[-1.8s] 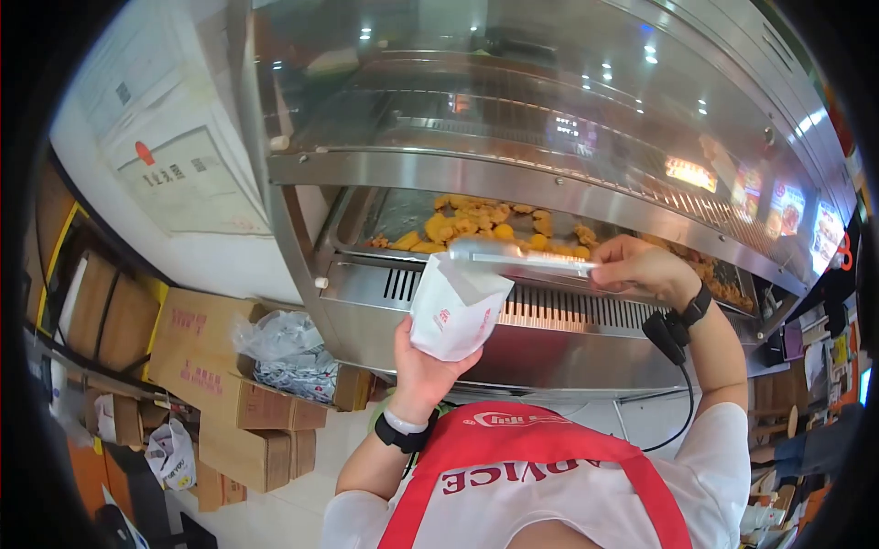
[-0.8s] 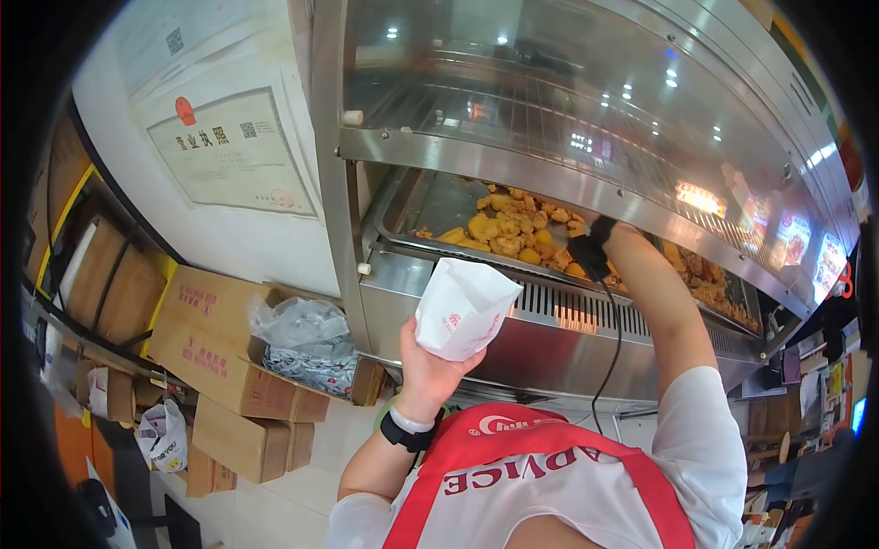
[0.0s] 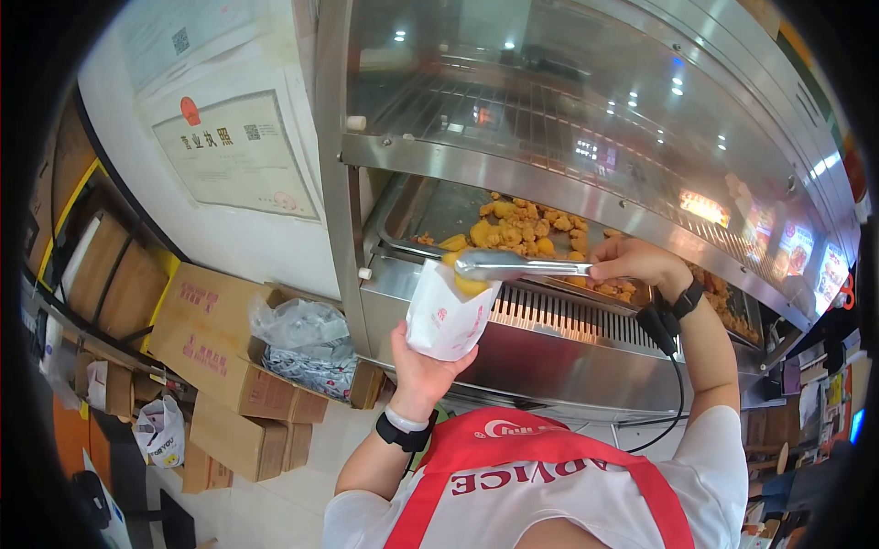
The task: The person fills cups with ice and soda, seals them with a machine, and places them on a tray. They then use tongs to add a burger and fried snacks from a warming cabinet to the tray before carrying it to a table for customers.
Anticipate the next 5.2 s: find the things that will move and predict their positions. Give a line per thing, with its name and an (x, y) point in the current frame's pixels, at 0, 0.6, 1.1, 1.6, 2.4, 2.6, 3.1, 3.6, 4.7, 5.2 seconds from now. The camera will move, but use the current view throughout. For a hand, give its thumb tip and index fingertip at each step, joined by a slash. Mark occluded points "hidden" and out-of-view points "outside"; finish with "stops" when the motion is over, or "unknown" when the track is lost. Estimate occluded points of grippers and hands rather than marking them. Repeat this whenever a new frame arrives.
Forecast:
white paper snack bag: (449, 312) (409, 344) (466, 348) (574, 376) (636, 397) (641, 394) (628, 373) (641, 371) (577, 388) (550, 394)
metal tongs: (529, 266) (562, 305) (588, 338) (696, 351) (753, 317) (739, 322) (753, 329) (724, 373) hidden hidden
golden chicken nugget: (467, 276) (417, 355) (499, 374) (567, 387) (633, 409) (637, 407) hidden hidden hidden hidden
golden chicken nugget: hidden hidden (522, 322) (578, 391) (638, 410) (642, 408) (646, 398) (651, 388) hidden hidden
breaded fried chicken piece: hidden hidden hidden hidden hidden hidden hidden (676, 362) (578, 390) (551, 398)
left hand: (406, 320)/(441, 303) (360, 353)/(399, 330) (417, 331)/(450, 323) (548, 353)/(571, 353) (617, 386)/(628, 377) (620, 384)/(632, 373) (600, 371)/(618, 361) (612, 363)/(631, 350) (541, 379)/(574, 359) (515, 396)/(547, 370)
right hand: (591, 272)/(597, 282) (488, 184)/(498, 193) (647, 353)/(653, 364) (722, 389)/(720, 387) (762, 340)/(769, 341) (749, 340)/(756, 334) (761, 359)/(768, 358) (750, 399)/(763, 391) unknown

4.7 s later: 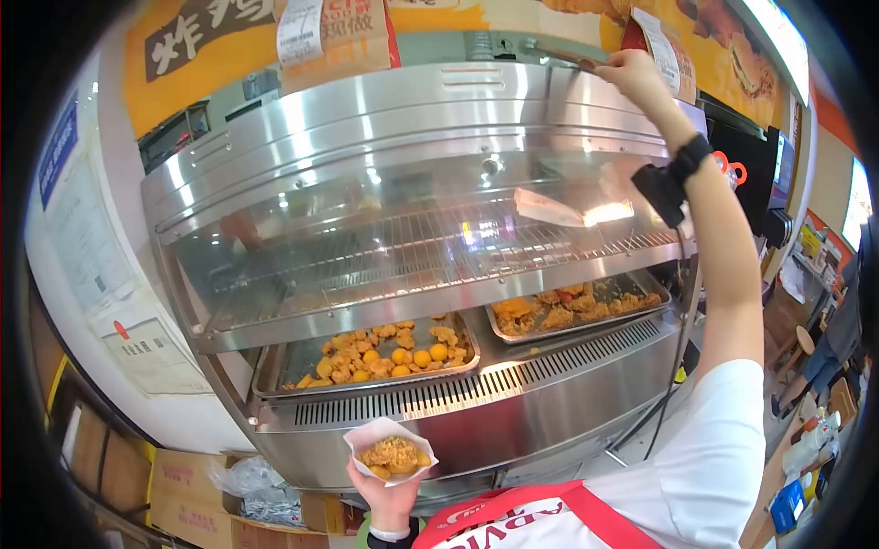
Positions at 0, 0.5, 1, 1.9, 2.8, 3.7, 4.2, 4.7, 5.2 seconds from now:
white paper snack bag: (390, 453) (375, 464) (434, 455) (580, 459) (767, 478) hidden hidden hidden hidden
breaded fried chicken piece: (394, 454) (379, 467) (436, 458) (582, 457) hidden hidden hidden hidden hidden
left hand: (349, 454)/(377, 432) (341, 471)/(365, 447) (403, 448)/(433, 436) (558, 427)/(579, 436) (773, 452)/(767, 480) unknown
right hand: (595, 71)/(607, 73) (539, 96)/(547, 88) (500, 232)/(517, 194) (614, 453)/(593, 439) (777, 484)/(775, 487) unknown

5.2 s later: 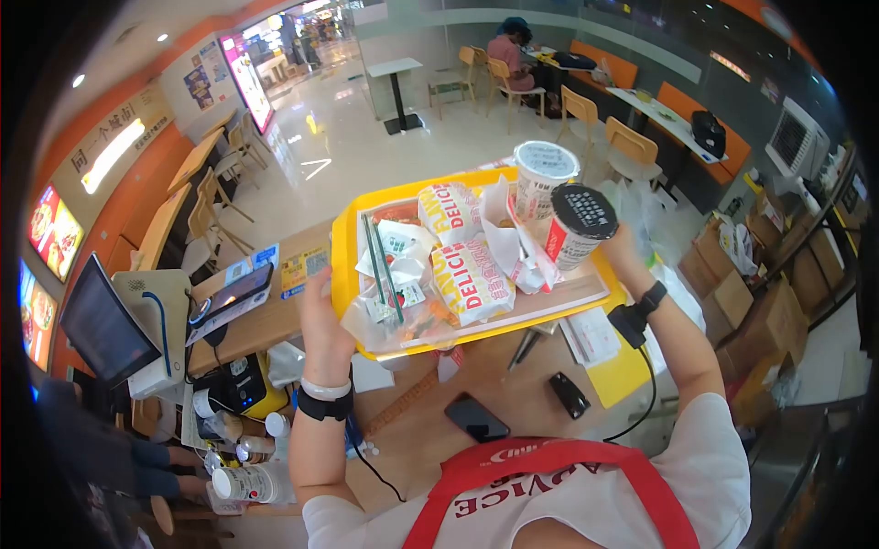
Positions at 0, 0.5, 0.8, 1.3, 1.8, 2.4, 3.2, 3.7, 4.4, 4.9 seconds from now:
white paper snack bag: (514, 240) (642, 373) (709, 387) (770, 363) (764, 303) (736, 242) (701, 177) (659, 141) (612, 101) (597, 89)
breaded fried chicken piece: hidden (634, 365) (696, 379) (737, 336) (758, 308) hidden hidden hidden hidden hidden
yellow serving tray with meal: (474, 261) (591, 358) (666, 379) (746, 353) (739, 298) (715, 249) (685, 190) (645, 154) (597, 112) (583, 97)
left hand: (329, 268)/(349, 259) (471, 340)/(482, 329) (589, 343)/(595, 336) (715, 309)/(713, 309) (713, 268)/(710, 268) (714, 253)/(706, 251) (706, 205)/(699, 204) (657, 158)/(651, 158) (587, 99)/(584, 101) (554, 79)/(555, 83)
right hand: (590, 230)/(593, 225) (691, 370)/(696, 362) (738, 390)/(741, 388) (785, 380)/(787, 378) (782, 319)/(781, 318) (736, 236)/(736, 233) (690, 168)/(688, 166) (653, 138)/(651, 137) (617, 108)/(617, 107) (615, 101)/(615, 101)

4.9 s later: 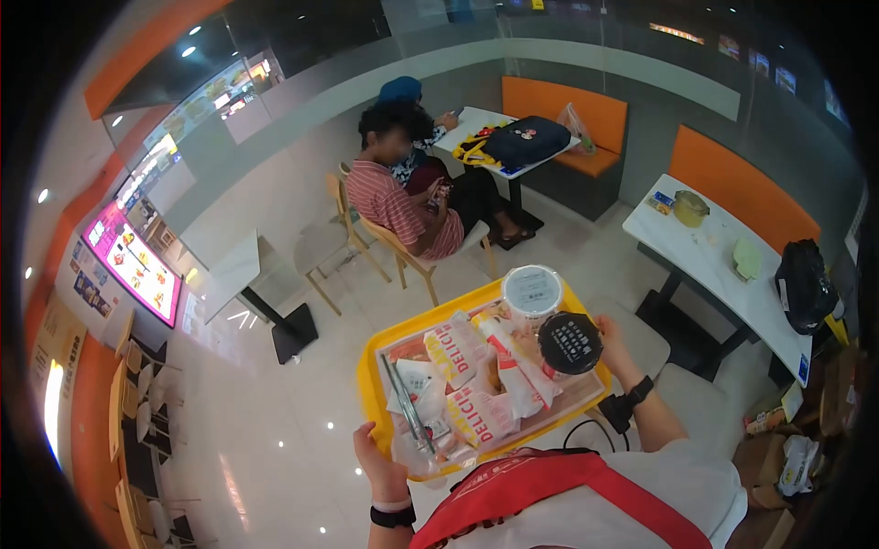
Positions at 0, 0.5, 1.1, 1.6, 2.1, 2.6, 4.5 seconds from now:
white paper snack bag: (519, 366) (501, 275) (507, 208) (557, 184) (580, 174) (569, 166) (458, 156)
breaded fried chicken piece: hidden (492, 286) (508, 227) (554, 202) (581, 188) hidden hidden
yellow serving tray with meal: (483, 373) (473, 275) (484, 209) (536, 184) (561, 173) (553, 167) (468, 157)
left hand: (366, 425)/(379, 419) (382, 295)/(391, 296) (420, 226)/(426, 227) (480, 195)/(484, 197) (517, 180)/(520, 181) (512, 178)/(515, 179) (495, 198)/(496, 204)
right hand: (585, 334)/(586, 330) (575, 284)/(576, 280) (572, 235)/(574, 234) (600, 211)/(601, 212) (615, 198)/(614, 198) (597, 180)/(597, 180) (484, 180)/(485, 182)

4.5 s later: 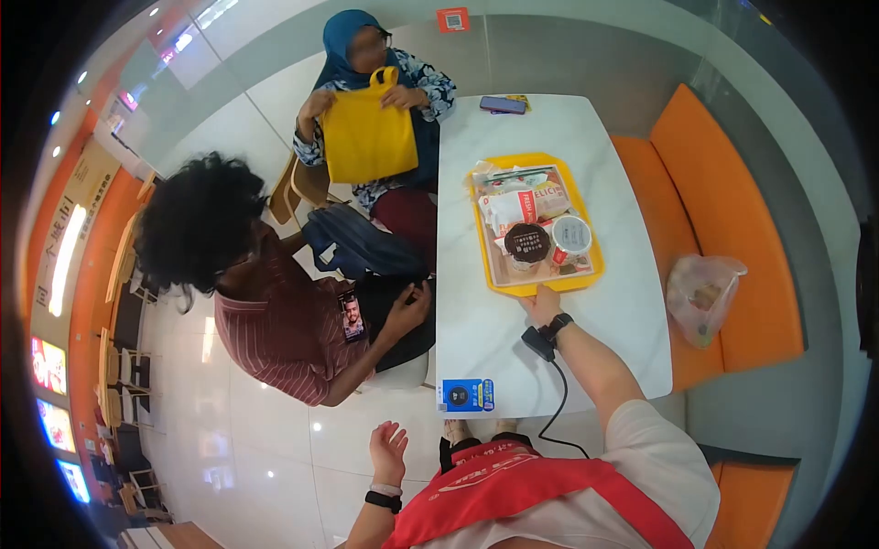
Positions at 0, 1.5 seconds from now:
left hand: (380, 425)/(391, 422) (378, 442)/(387, 440)
right hand: (521, 290)/(526, 288) (683, 319)/(682, 318)

